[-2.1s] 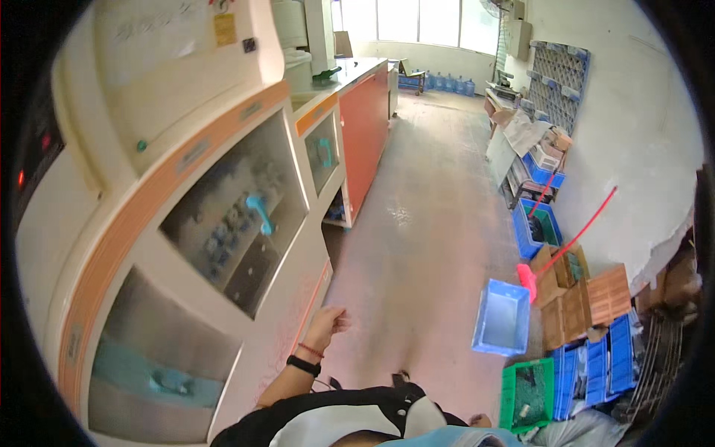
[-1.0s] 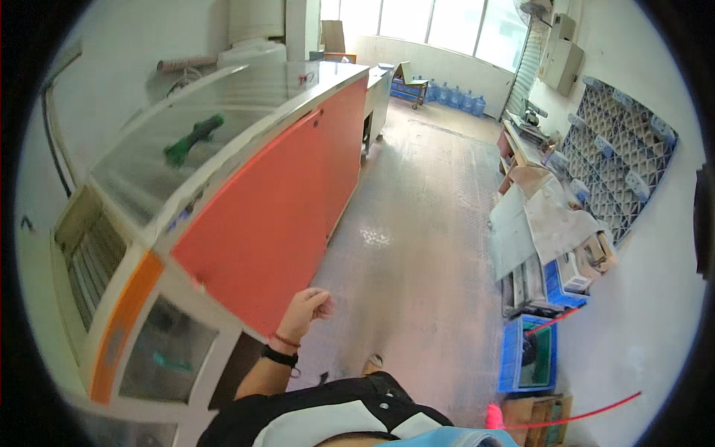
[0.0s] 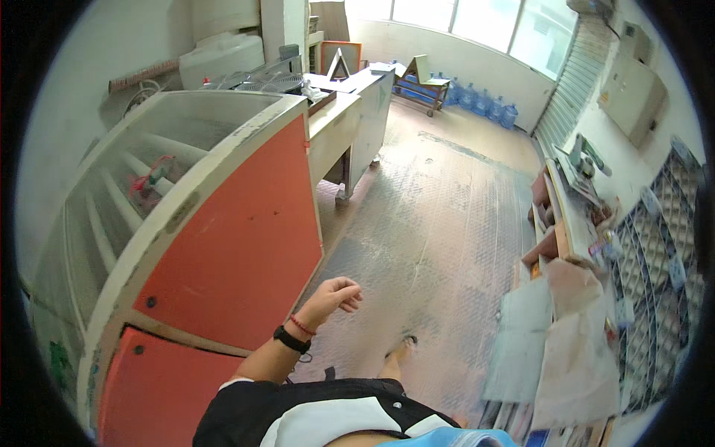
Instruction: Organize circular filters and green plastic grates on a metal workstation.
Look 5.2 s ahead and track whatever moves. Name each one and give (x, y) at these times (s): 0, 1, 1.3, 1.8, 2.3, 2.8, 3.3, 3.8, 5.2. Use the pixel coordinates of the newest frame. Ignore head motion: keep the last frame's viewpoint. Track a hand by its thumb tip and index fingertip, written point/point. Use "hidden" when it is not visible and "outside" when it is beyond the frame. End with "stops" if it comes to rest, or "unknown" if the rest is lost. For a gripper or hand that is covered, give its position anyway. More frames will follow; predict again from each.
left hand: (357, 289)/(360, 295) (405, 117)/(407, 121) (408, 101)/(409, 104) (420, 90)/(420, 92) (419, 76)/(419, 79) (403, 70)/(403, 72) (388, 68)/(389, 70) (359, 62)/(359, 64) (301, 52)/(296, 54)
right hand: (449, 417)/(448, 417) (483, 223)/(484, 224) (487, 196)/(489, 196) (460, 131)/(461, 131) (454, 122)/(455, 122) (409, 90)/(409, 90) (361, 73)/(361, 74) (336, 52)/(336, 53) (265, 41)/(263, 42)

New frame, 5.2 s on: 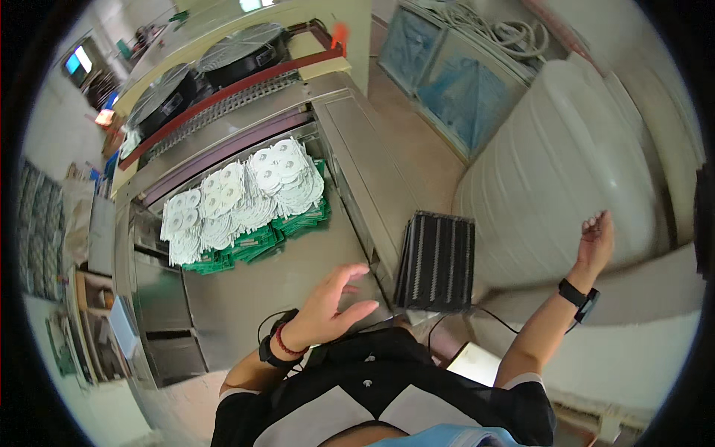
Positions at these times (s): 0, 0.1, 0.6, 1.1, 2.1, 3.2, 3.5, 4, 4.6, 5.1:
wheeled cart with white panels: (475, 364) (475, 364) (475, 364) (475, 364) (461, 432) (479, 407) hidden hidden hidden hidden
left hand: (374, 307)/(367, 271) (379, 305)/(371, 275) (392, 312)/(382, 294) (372, 328)/(363, 298) (391, 197)/(392, 186) (311, 202)/(319, 184) (255, 278)/(277, 254) (166, 369)/(163, 360) (154, 272)/(133, 269) (147, 281)/(126, 276)
right hand: (611, 219)/(605, 214) (584, 189)/(579, 185) (492, 138)/(487, 140) (520, 206)/(516, 208) outside (510, 375)/(507, 374) (484, 338)/(481, 337) (364, 364)/(364, 354) (248, 65)/(253, 68) (353, 38)/(366, 42)

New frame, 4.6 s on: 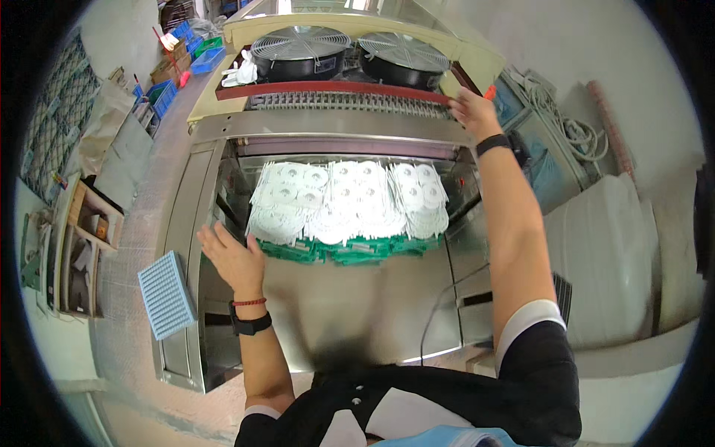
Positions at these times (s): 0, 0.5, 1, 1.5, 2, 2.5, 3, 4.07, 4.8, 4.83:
orange-handled screwdriver: (490, 93) (492, 99) (513, 100) (587, 109) (675, 233) (631, 429) (449, 371) (413, 377) (427, 373) (432, 368)
left hand: (248, 240)/(218, 225) (217, 242)/(191, 226) (224, 242)/(197, 220) (232, 239)/(200, 220) (235, 228)/(200, 213) (327, 262)/(296, 237) (459, 400)/(467, 364) (374, 275)/(397, 279) (409, 315)/(401, 328) (407, 321)/(403, 328)
right hand: (460, 91)/(459, 94) (498, 102)/(504, 110) (510, 108)/(516, 110) (588, 106)/(588, 117) (682, 229)/(680, 233) unknown

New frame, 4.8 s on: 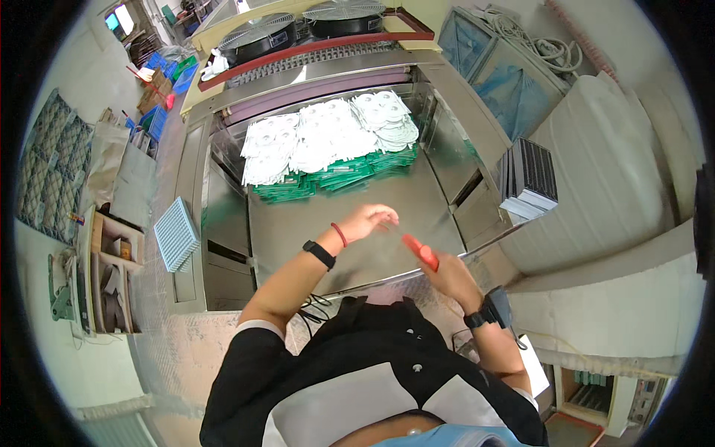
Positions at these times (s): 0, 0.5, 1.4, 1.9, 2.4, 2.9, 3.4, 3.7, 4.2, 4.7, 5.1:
orange-handled screwdriver: (418, 250) (408, 261) (405, 234) (399, 293) (397, 277) (401, 286) (393, 287) (395, 287) (411, 270) (487, 282) (669, 288)
left hand: (386, 212)/(384, 220) (387, 233)/(384, 231) (426, 252)/(425, 228) (392, 300)/(395, 293) (388, 285)/(384, 282) (391, 296)/(387, 291) (387, 299)/(383, 295) (389, 299)/(386, 294) (418, 283)/(415, 274) (441, 296)/(449, 255) (323, 228)/(305, 212)
right hand: (422, 270)/(429, 269) (416, 283)/(422, 274) (408, 259)/(409, 244) (457, 232)/(446, 234) (429, 256)/(427, 260) (426, 270)/(423, 269) (428, 275)/(423, 269) (430, 264)/(432, 273) (435, 294)/(439, 265) (484, 288)/(483, 269) (661, 287)/(678, 282)

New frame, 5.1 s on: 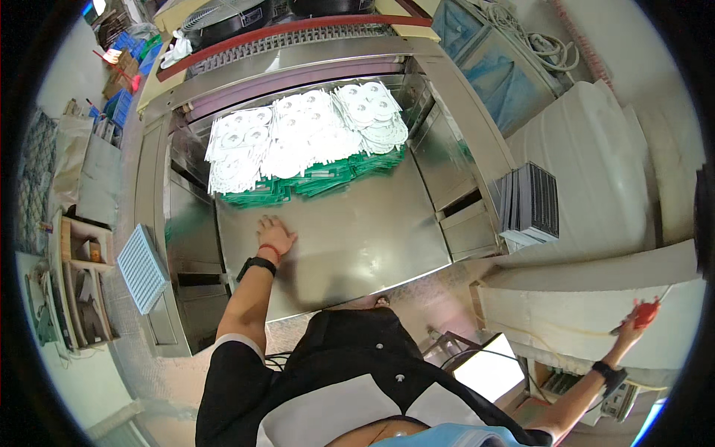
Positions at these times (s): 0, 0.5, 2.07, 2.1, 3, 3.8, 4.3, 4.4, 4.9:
orange-handled screwdriver: (647, 312) hidden (406, 16) stops
stack of white four-disc panels: (366, 104) (366, 104) (366, 104) (366, 104) (362, 108) (385, 197) (352, 215) (348, 227) (353, 219)
left hand: (295, 238)/(273, 221) (279, 229)/(255, 223) (283, 229)/(259, 223) (284, 228)/(260, 221) (283, 229)/(259, 222) (282, 227)/(261, 219) (340, 229)/(334, 204) (339, 240)/(333, 208) (334, 208)/(328, 190)

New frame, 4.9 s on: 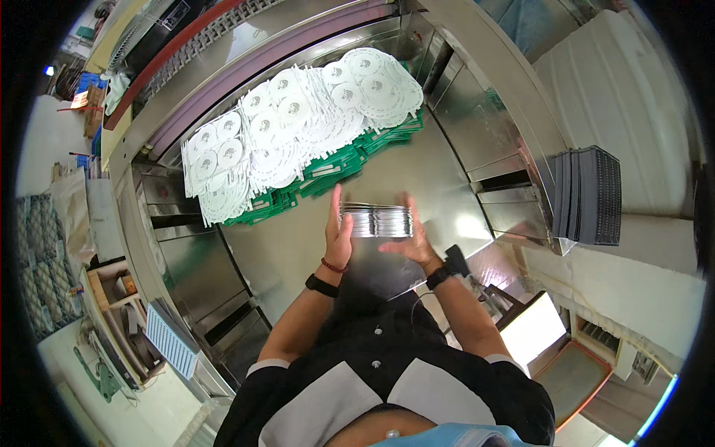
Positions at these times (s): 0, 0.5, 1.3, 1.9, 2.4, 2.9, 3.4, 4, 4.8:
stack of white four-disc panels: (375, 220) (398, 217) (147, 239) (127, 261) stops
stack of white four-disc panels: (276, 107) (276, 107) (276, 107) (276, 107) (276, 107) (276, 107) (272, 111) (343, 120) (350, 231)
left hand: (350, 217)/(337, 190) (357, 194)/(371, 202) (294, 261)/(307, 262) (286, 268)/(295, 271) (280, 236)/(285, 237) (238, 148)/(218, 143) (244, 147)/(220, 143) (242, 150)/(217, 144) (346, 252)/(323, 218)
right hand: (381, 252)/(412, 197) (402, 239)/(404, 218) (154, 225)/(157, 214) (170, 194)/(197, 193) (342, 84)/(367, 76) (301, 98)/(339, 91) (290, 87)/(296, 96) (373, 117)/(376, 112) (374, 248)/(377, 205)

